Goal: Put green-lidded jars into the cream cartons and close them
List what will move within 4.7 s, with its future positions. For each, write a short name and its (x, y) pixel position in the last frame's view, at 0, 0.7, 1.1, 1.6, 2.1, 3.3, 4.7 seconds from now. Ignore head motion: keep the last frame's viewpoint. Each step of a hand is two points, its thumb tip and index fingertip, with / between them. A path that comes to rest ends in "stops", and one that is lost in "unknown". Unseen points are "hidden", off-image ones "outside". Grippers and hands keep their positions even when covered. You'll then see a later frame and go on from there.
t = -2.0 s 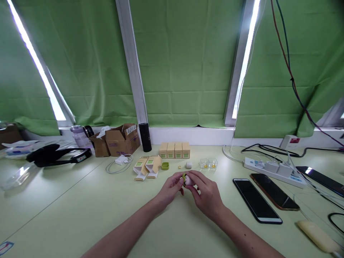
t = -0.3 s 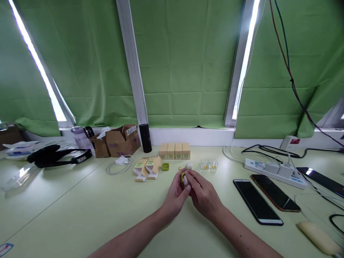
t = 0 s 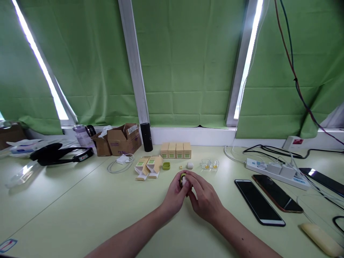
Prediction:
green jar lid: (183, 178) (183, 178) (185, 177) (188, 176) (189, 179) (181, 171) (177, 167)
white lid insert: (184, 181) (184, 179) (186, 180) (191, 171) hidden (184, 175) (180, 171)
clear jar with yellow center: (215, 166) (215, 166) (215, 166) (215, 166) (215, 166) (214, 166) (199, 171)
left hand: (191, 180)/(191, 173) (191, 179)/(192, 175) (189, 177)/(192, 174) (180, 174)/(182, 167) (184, 185)/(191, 172) (183, 172)/(182, 171) (177, 168)/(179, 169)
right hand: (191, 187)/(184, 175) (192, 186)/(184, 174) (192, 187)/(185, 172) (192, 179)/(192, 170) (194, 174)/(189, 178) (217, 171)/(217, 159) (201, 170)/(200, 164)

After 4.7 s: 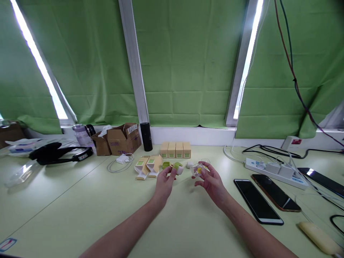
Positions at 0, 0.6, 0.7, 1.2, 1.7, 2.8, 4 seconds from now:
green jar lid: (177, 167) (177, 167) (177, 167) (178, 168) (181, 170) (184, 174) (188, 174)
white lid insert: (180, 171) (180, 171) (180, 171) (181, 172) (183, 174) (186, 179) hidden
clear jar with yellow center: (198, 171) (190, 180) (189, 180) (190, 176) (189, 178) stops
left hand: (177, 167)/(179, 168) (177, 167)/(178, 168) (177, 168)/(178, 168) (178, 168)/(179, 169) (181, 171)/(181, 170) (185, 176)/(185, 174) (187, 180)/(186, 170)
right hand: (201, 170)/(199, 164) (188, 183)/(192, 171) (188, 181)/(192, 172) (195, 175)/(193, 170) (194, 175)/(192, 171) (189, 181)/(191, 175) (190, 178)/(190, 171)

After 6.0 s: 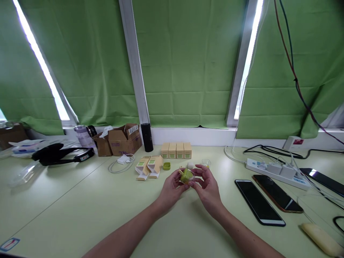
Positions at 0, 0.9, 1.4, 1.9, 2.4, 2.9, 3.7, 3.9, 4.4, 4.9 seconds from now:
green jar lid: (187, 176) (183, 180) (184, 184) stops
clear jar with yellow center: (189, 178) (184, 187) (184, 191) stops
cream carton with green label: (155, 166) (155, 166) (155, 166) (155, 163) (169, 156) (193, 167) (184, 179) (183, 180) (187, 180) (187, 173)
left hand: (192, 185)/(187, 170) (184, 189)/(185, 176) (180, 180)/(178, 171) (159, 170)/(158, 176) (172, 170)/(178, 167) (186, 192)/(198, 187) (179, 182)/(180, 175) (177, 183)/(179, 179) (182, 188)/(183, 170) (179, 183)/(174, 163)
right hand: (190, 180)/(196, 167) (199, 180)/(198, 169) (199, 181)/(197, 170) (198, 180)/(197, 170) (195, 174)/(197, 168) (194, 173)/(195, 166) (198, 186)/(189, 177) (195, 188)/(187, 180) (195, 189)/(192, 172) (194, 185)/(198, 167)

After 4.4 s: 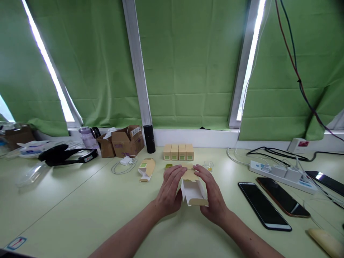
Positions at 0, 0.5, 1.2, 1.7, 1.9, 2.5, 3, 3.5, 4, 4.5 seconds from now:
cream carton with green label: (191, 182) (191, 175) (191, 172) (189, 173) (188, 172) (189, 173) (190, 173) (192, 174) (192, 174) (190, 173)
left hand: (185, 190)/(186, 172) (182, 185)/(177, 165) (183, 178)/(180, 164) (186, 182)/(187, 170) (185, 179)/(185, 169) (186, 180)/(187, 171) (186, 181)/(188, 173) (188, 185)/(189, 169) (192, 193)/(189, 167) (188, 184)/(187, 169)
right hand: (198, 191)/(195, 174) (197, 186)/(201, 169) (200, 178)/(196, 170) (198, 181)/(195, 170) (195, 184)/(194, 171) (195, 183)/(194, 172) (196, 181)/(194, 173) (196, 179)/(197, 171) (196, 179)/(197, 171) (196, 180)/(194, 171)

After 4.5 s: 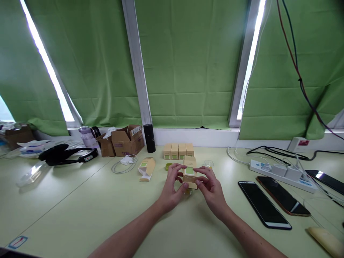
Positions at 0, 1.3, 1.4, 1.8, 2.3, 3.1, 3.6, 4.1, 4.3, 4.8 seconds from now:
cream carton with green label: (190, 172) (188, 172) (188, 172) (188, 172) (188, 172) (189, 172) (188, 170) (188, 168) (185, 167) (178, 165)
left hand: (188, 183)/(187, 169) (185, 177)/(184, 170) (185, 177)/(184, 171) (187, 181)/(185, 171) (189, 181)/(185, 171) (187, 180)/(185, 172) (187, 179)/(185, 171) (185, 178)/(184, 165) (183, 176)/(180, 163) (177, 170)/(172, 161)
right hand: (196, 179)/(194, 171) (195, 184)/(192, 173) (194, 184)/(192, 173) (194, 183)/(193, 172) (194, 182)/(193, 172) (194, 181)/(192, 173) (194, 180)/(192, 172) (192, 186)/(191, 169) (192, 190)/(193, 168) (192, 191)/(188, 175)

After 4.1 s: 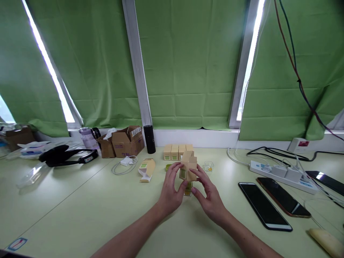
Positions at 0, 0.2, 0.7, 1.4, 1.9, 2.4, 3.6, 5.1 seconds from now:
green jar lid: (189, 186) (189, 186) (189, 186) (200, 178) (200, 178) (203, 174) (197, 175) (191, 190)
clear jar with yellow center: (188, 193) (188, 193) (188, 193) (200, 184) (200, 184) (201, 179) (195, 181) hidden
cream carton with green label: (188, 169) (185, 168) (178, 166) (185, 181) (187, 183) (187, 184) (192, 193) (191, 194)
left hand: (185, 179)/(184, 167) (183, 177)/(180, 164) (177, 171)/(172, 162) (181, 186)/(181, 173) (183, 181)/(182, 174) (181, 175)/(184, 171) (180, 188)/(186, 169) (180, 189)/(187, 170)
right hand: (192, 187)/(191, 170) (192, 192)/(193, 169) (192, 193)/(189, 176) (205, 184)/(202, 173) (204, 183)/(202, 174) (205, 179)/(204, 171) (200, 181)/(201, 170) (195, 185)/(192, 191)

